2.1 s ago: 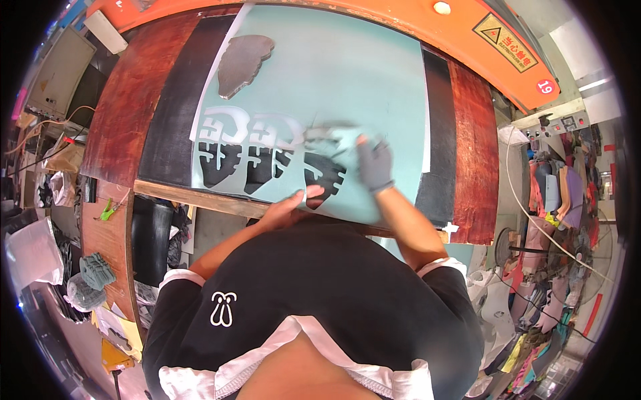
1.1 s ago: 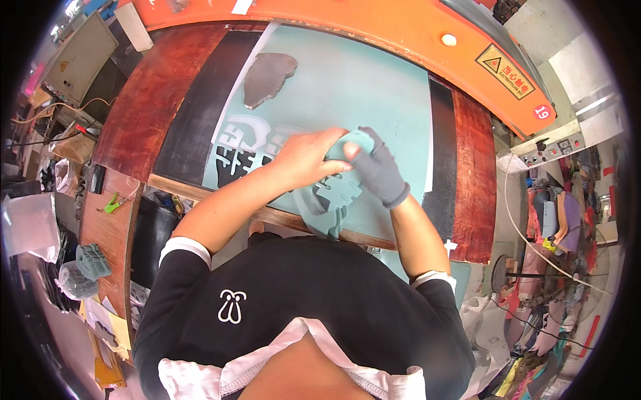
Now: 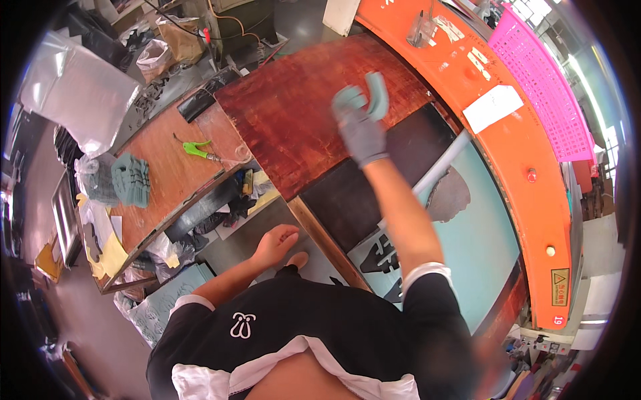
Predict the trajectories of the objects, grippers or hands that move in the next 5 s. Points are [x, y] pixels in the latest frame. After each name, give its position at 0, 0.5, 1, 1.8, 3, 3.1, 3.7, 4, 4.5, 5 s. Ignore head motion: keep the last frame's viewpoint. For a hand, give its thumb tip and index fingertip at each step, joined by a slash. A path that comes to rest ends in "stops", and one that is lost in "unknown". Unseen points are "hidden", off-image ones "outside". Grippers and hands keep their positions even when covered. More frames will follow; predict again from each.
gray-brown cutting die: [450, 196] [450, 196] [450, 196] [450, 196] [441, 211] [441, 211] [447, 213] [447, 214] [453, 216] [456, 213]
large teal sheet: [471, 235] [471, 235] [449, 256] [434, 264] [458, 257] stops
stack of teal cut pieces: [363, 103] [335, 124] stops
left hand: [297, 237]/[297, 230] [334, 233]/[339, 226] [377, 230]/[372, 238] [363, 230]/[362, 221] [436, 177]/[439, 174] [436, 176]/[439, 173] [433, 172]/[436, 171] [434, 171]/[436, 170] [433, 172]/[433, 164] [434, 172]/[437, 171]
right hand: [339, 121]/[342, 114] [432, 251]/[442, 246] [454, 336]/[453, 341] [451, 342]/[460, 345] [402, 238]/[436, 224] [401, 238]/[437, 224] [403, 239]/[438, 225] [413, 240]/[438, 227] [408, 238]/[439, 224] [405, 240]/[436, 226]

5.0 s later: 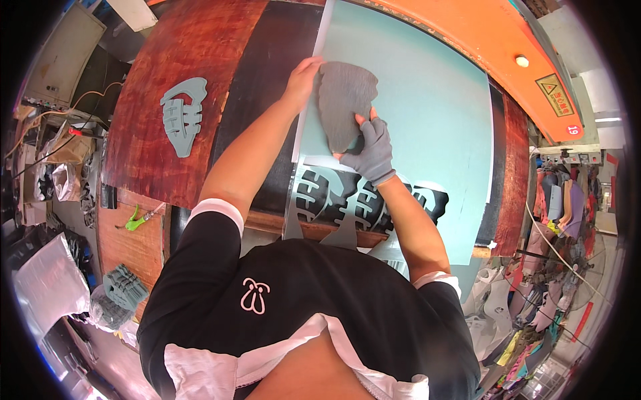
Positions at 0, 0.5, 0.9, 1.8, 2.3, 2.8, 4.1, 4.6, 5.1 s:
gray-brown cutting die: [346, 102] [341, 89] [341, 89] hidden hidden hidden outside outside [411, 5]
large teal sheet: [401, 138] [401, 138] [392, 122] [405, 59] stops
red wooden sliding table with black cutting mat: [262, 102] [262, 102] [261, 94] [290, 14] [307, 0] outside outside stops
left hand: [317, 63]/[323, 59] [283, 103]/[284, 91] [271, 195]/[272, 191] [314, 15]/[304, 22] [305, 12]/[296, 17] [321, 9]/[311, 12] [361, 6]/outside stops
right hand: [338, 153]/[359, 116] [366, 163]/[391, 133] [438, 222]/[447, 219] [507, 63]/[505, 65] [480, 91]/[478, 97] [487, 103]/[487, 107] outside [399, 2]/[413, 2] [400, 4]/[415, 6]

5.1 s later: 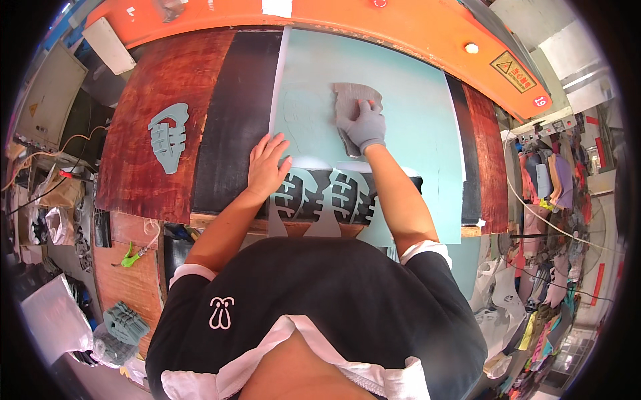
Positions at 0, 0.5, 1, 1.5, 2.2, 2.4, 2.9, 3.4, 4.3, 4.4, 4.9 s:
gray-brown cutting die: [357, 114] [341, 118] [341, 118] [341, 118] [341, 118] [341, 118] [341, 118] [332, 180] [384, 174] stops
large teal sheet: [366, 142] [359, 140] [359, 140] [355, 252] stops
red wooden sliding table with black cutting mat: [235, 125] [237, 125] [230, 160] [224, 180] [224, 167] [225, 189] [229, 256] stops
left hand: [289, 161]/[285, 143] [257, 211]/[249, 218] [247, 182]/[239, 192] [240, 162]/[234, 174] [243, 168]/[235, 175] [246, 206]/[239, 215] [260, 290]/[255, 298] [303, 272]/[301, 260] [310, 265]/[310, 252] [310, 264]/[310, 252] [297, 284]/[296, 274]
right hand: [340, 121]/[362, 105] [430, 211]/[440, 209] [433, 180]/[439, 175] [459, 176]/[458, 173] [453, 180]/[451, 181] [454, 205]/[452, 207] [445, 255]/[454, 247] [318, 255]/[343, 229] [367, 249]/[390, 229] [366, 249]/[389, 228] [394, 257]/[414, 242]

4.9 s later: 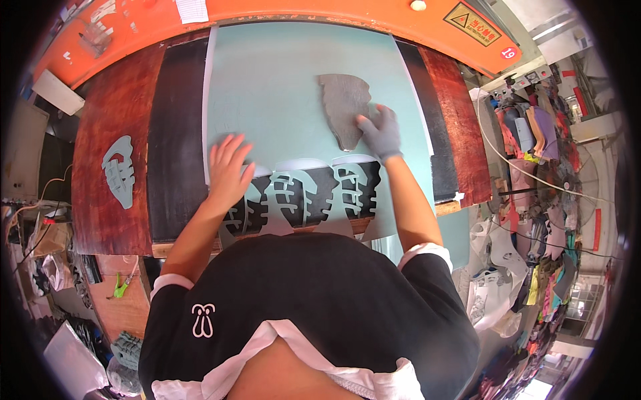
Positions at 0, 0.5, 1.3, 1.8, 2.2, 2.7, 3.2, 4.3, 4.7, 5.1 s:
gray-brown cutting die: [345, 107] [322, 95] [322, 95] [322, 95] [322, 95] [322, 95] [322, 95] [352, 258] [351, 259] [400, 252]
red wooden sliding table with black cutting mat: [176, 140] [177, 152] [166, 198] [173, 211] [185, 220] [208, 279] [203, 276] [217, 301] stops
left hand: [247, 165]/[244, 146] [205, 218]/[203, 227] [192, 199]/[191, 208] [190, 193]/[187, 202] [202, 222]/[199, 231] [234, 300]/[233, 306] [250, 332]/[250, 338] [319, 266]/[313, 253] unknown
right hand: [360, 122]/[379, 108] [415, 184]/[425, 183] [419, 155]/[418, 152] [414, 155]/[414, 155] [420, 175]/[419, 176] [418, 233]/[432, 222] [374, 249]/[386, 233] [327, 254]/[348, 225] [324, 257]/[341, 229] [397, 242]/[404, 215]

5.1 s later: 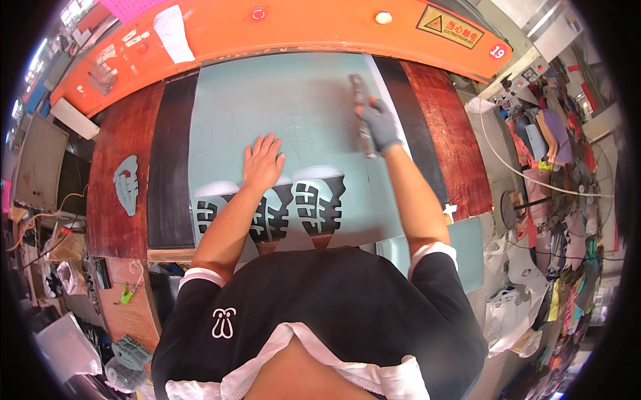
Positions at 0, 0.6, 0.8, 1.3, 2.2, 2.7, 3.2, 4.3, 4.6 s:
gray-brown cutting die: [362, 115] [443, 167] stops
large teal sheet: [292, 150] [292, 150] [292, 150] [291, 150] [282, 161] [259, 147] [261, 144] [264, 142] [263, 138]
stack of teal cut pieces: hidden hidden hidden hidden hidden [218, 156] [254, 51] [253, 158] [254, 151]
left hand: [280, 157]/[277, 141] [276, 156]/[272, 140] [276, 157]/[270, 139] [204, 187]/[184, 183] [217, 188]/[228, 187] [212, 174]/[227, 168] [218, 178]/[233, 174] [245, 168]/[259, 162] [243, 169]/[259, 164]
right hand: [359, 112]/[369, 102] [414, 155]/[427, 144] [373, 145]/[380, 130] [312, 150]/[314, 128] [341, 141]/[339, 134] [226, 172]/[216, 156] [258, 25]/[256, 30] [268, 164]/[264, 156] [266, 144]/[270, 139]

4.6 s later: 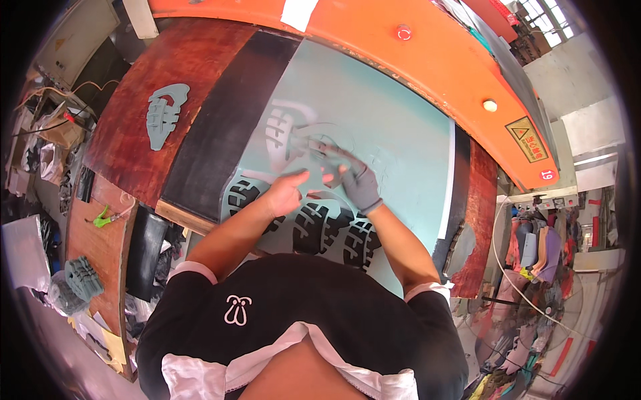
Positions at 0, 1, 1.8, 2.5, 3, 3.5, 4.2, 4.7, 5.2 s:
large teal sheet: [346, 155] [351, 165] [361, 185] [361, 185] [358, 183] [360, 181] [352, 175] stops
stack of teal cut pieces: [325, 160] [429, 105] [377, 179] [373, 191] [373, 197] [382, 172] [497, 120] [406, 163] [385, 165]
left hand: [307, 172]/[322, 173] [298, 177]/[302, 182] [355, 214]/[359, 222] [355, 221]/[363, 222] [358, 207]/[368, 215] [365, 212]/[376, 194] [346, 222]/[359, 198] [384, 172]/[402, 137] [377, 170]/[376, 140]
right hand: [343, 162]/[345, 156] [424, 118]/[425, 110] [377, 189]/[378, 185] [377, 202]/[376, 199] [374, 212]/[377, 200] [393, 172]/[386, 170] [513, 114]/[506, 114] [422, 145]/[411, 145] [380, 179]/[378, 161]

